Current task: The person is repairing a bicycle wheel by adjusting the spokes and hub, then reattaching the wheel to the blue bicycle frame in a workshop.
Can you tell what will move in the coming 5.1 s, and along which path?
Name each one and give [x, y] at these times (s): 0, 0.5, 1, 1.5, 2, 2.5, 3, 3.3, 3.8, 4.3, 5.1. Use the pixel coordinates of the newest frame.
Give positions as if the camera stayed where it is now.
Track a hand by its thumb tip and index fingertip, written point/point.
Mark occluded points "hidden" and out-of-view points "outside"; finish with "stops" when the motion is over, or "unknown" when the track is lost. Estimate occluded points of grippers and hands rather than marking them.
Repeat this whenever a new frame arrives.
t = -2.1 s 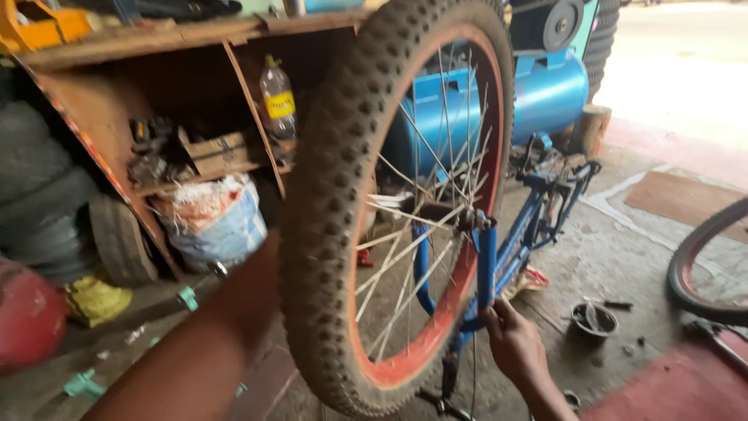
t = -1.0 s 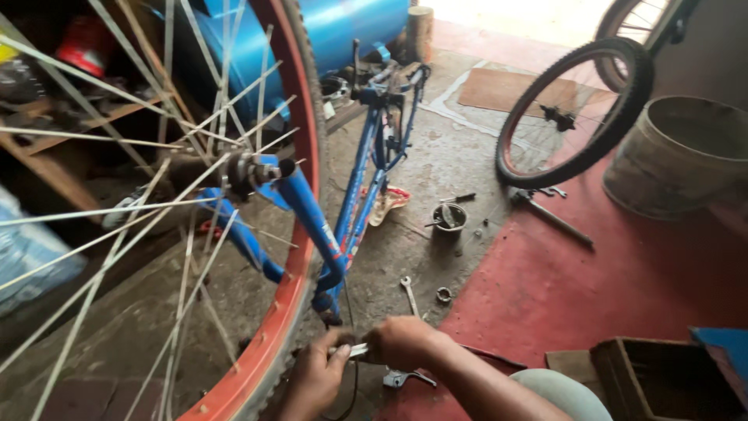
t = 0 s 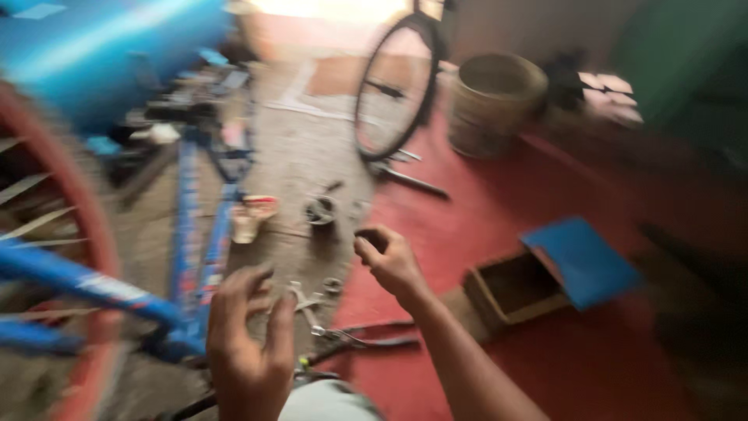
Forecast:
red-rimmed bicycle wheel with knobby tire: [41, 246] [41, 246] [41, 246] [41, 246] [41, 246] [41, 246] [41, 246] [41, 246] [41, 246] [41, 246] outside
small ring-shaped spoke key: [332, 285] [332, 285] [332, 285] [332, 285] [332, 285] [332, 285] [298, 272] [249, 278] outside outside outside
left hand: [286, 296]/[265, 267] [674, 334]/[674, 310] outside [607, 280]/[608, 266] [315, 241]/[312, 232] [268, 308]/[266, 302] [303, 327]/[298, 317] [252, 354]/[246, 339] outside [39, 378]/[77, 355] outside/[63, 407]
right hand: [358, 242]/[355, 237] [690, 418]/[692, 412] outside outside [433, 280]/[437, 272] [346, 313]/[349, 307] [340, 310]/[336, 297] [325, 275]/[333, 262] [121, 304]/[111, 285] [91, 332]/[93, 337] [4, 388]/[24, 370]

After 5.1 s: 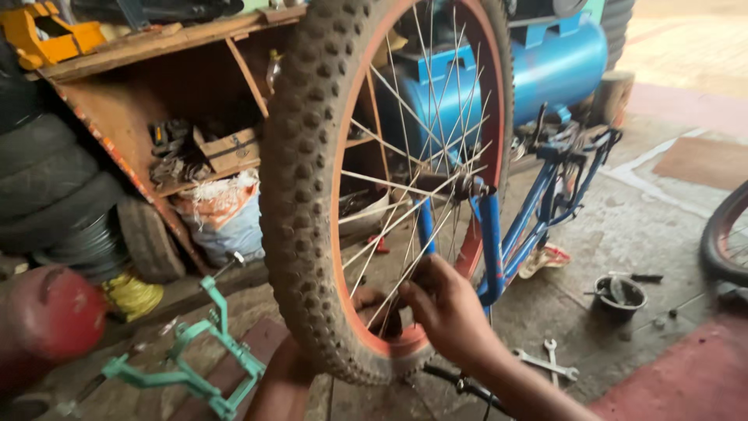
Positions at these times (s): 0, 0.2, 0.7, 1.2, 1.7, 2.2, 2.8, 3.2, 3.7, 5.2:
red-rimmed bicycle wheel with knobby tire: [415, 187] [419, 184] [426, 182] [425, 176] [437, 171] [440, 171] [437, 173] [446, 165] [451, 160] [437, 163]
small ring-shaped spoke key: [409, 298] [428, 286] hidden hidden hidden hidden hidden hidden hidden hidden
left hand: [379, 312]/[399, 316] [386, 316]/[408, 323] [280, 276]/[329, 269] [324, 302]/[321, 264] [313, 301]/[306, 254] [308, 305]/[298, 255] [313, 307]/[310, 266] [350, 292]/[311, 246] [307, 240]/[285, 190] [296, 234]/[282, 185]
right hand: [404, 288]/[410, 283] [410, 287]/[431, 260] [386, 275]/[385, 246] [356, 245]/[373, 228] [366, 263]/[385, 252] [372, 264]/[393, 256] [379, 259]/[394, 249] [376, 255]/[368, 245] [339, 219]/[341, 214] [336, 233]/[330, 220]

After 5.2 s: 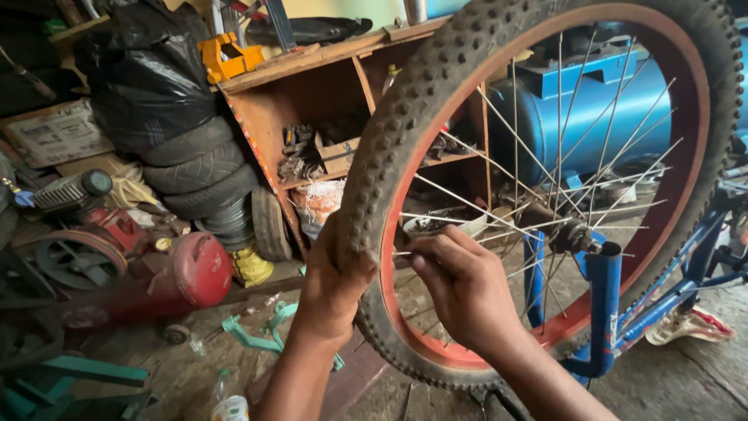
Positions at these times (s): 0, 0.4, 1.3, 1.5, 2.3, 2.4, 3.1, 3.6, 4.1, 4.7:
small ring-shaped spoke key: hidden [514, 249] [455, 263] [436, 245] [406, 241] [405, 241] [409, 244] [410, 247] [415, 236] [410, 246]
left hand: [373, 261]/[370, 206] [399, 256]/[347, 197] [435, 260]/[417, 242] [364, 241]/[333, 197] [363, 240]/[339, 195] [363, 240]/[340, 194] [362, 237]/[343, 190] [364, 231]/[348, 186] stops
right hand: [415, 261]/[411, 247] [536, 193]/[497, 198] [479, 253]/[450, 248] [446, 269]/[445, 244] [413, 264]/[408, 244] [412, 263]/[407, 245] [416, 269]/[405, 218] [413, 275]/[399, 216] [413, 274]/[406, 233] [408, 270]/[408, 218]

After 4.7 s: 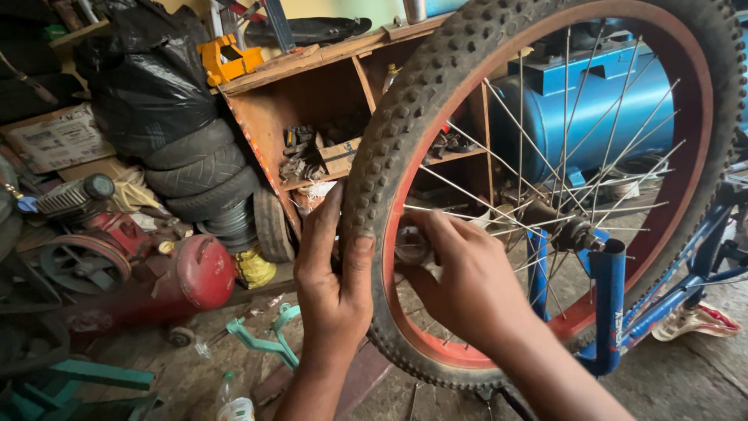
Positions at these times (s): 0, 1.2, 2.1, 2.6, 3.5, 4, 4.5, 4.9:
red-rimmed bicycle wheel with knobby tire: [540, 199] [534, 193] [519, 235] [498, 220] [512, 203] [484, 208] stops
small ring-shaped spoke key: [410, 246] [412, 242] [406, 242] [412, 246] [397, 238] [422, 267] [399, 261] [394, 245]
left hand: [365, 230]/[348, 185] [361, 234]/[335, 187] [384, 229]/[342, 162] [357, 220]/[338, 171] [342, 219]/[332, 175] [407, 280]/[401, 262] [382, 251]/[384, 258] [370, 254]/[384, 254]
right hand: [408, 270]/[408, 217] [420, 243]/[426, 224] [401, 243]/[409, 216] [409, 255]/[410, 251] [405, 250]/[406, 228] [414, 241]/[420, 232] [414, 283]/[399, 223] [408, 269]/[408, 209]

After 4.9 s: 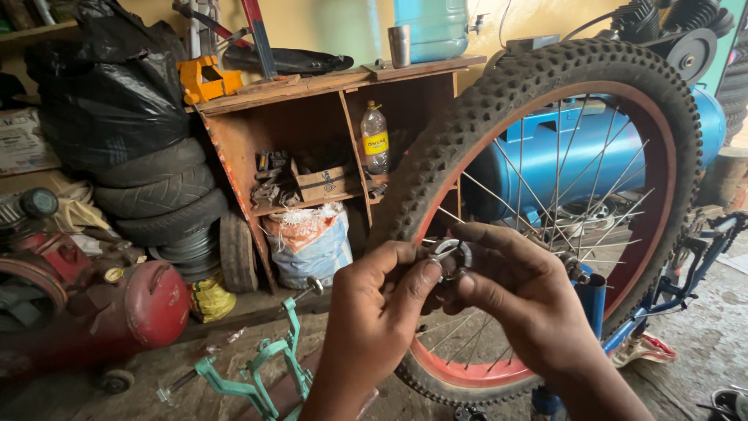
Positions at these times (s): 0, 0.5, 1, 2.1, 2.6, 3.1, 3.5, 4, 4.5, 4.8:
small ring-shaped spoke key: [449, 260] [437, 260] [450, 256] [434, 258] [433, 257] [428, 257] stops
left hand: [435, 267]/[440, 268] [429, 265]/[436, 276] [403, 255]/[380, 216] [397, 259]/[374, 207] [395, 258]/[375, 208] [394, 256]/[377, 208] [388, 251]/[369, 205] stops
right hand: [462, 281]/[453, 229] [445, 289]/[445, 269] [468, 253]/[459, 233] [453, 274]/[442, 251] [447, 250]/[438, 234] [438, 270]/[430, 248] [436, 273]/[430, 252] [434, 265]/[422, 229] [430, 267]/[442, 232] [441, 272]/[436, 250]

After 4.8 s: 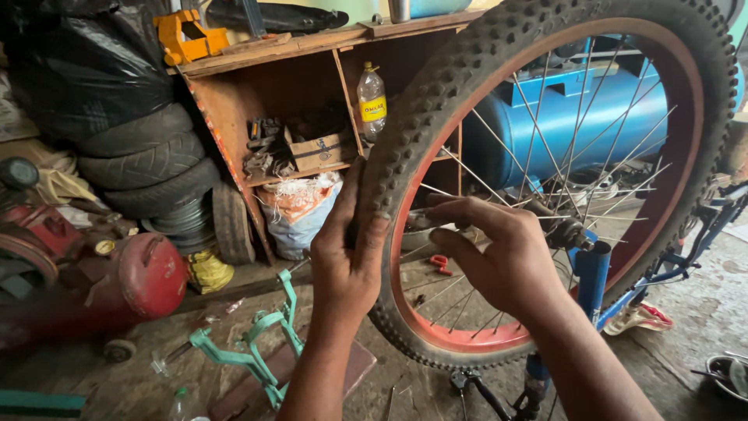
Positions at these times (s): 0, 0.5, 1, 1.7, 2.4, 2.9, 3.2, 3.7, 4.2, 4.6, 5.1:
small ring-shaped spoke key: [421, 220] [420, 223] [427, 220] [428, 222] [426, 221] [425, 207] [434, 195] [442, 214] [421, 214] [423, 207] [430, 229]
left hand: [383, 215]/[359, 163] [383, 213]/[360, 165] [385, 210]/[362, 164] [386, 209]/[364, 162] [386, 208]/[363, 162] [390, 220]/[362, 165] [399, 236]/[378, 185] [392, 220]/[371, 180] [391, 216]/[374, 178] [393, 213]/[373, 176] [400, 230]/[381, 188]
right hand: [436, 239]/[432, 216] [412, 245]/[421, 194] [425, 232]/[453, 211] [415, 236]/[430, 193] [419, 225]/[428, 197] [433, 209]/[436, 196] [446, 193]/[441, 181] [444, 240]/[449, 224] [432, 217]/[422, 197] [424, 231]/[430, 221] [440, 254]/[448, 234]

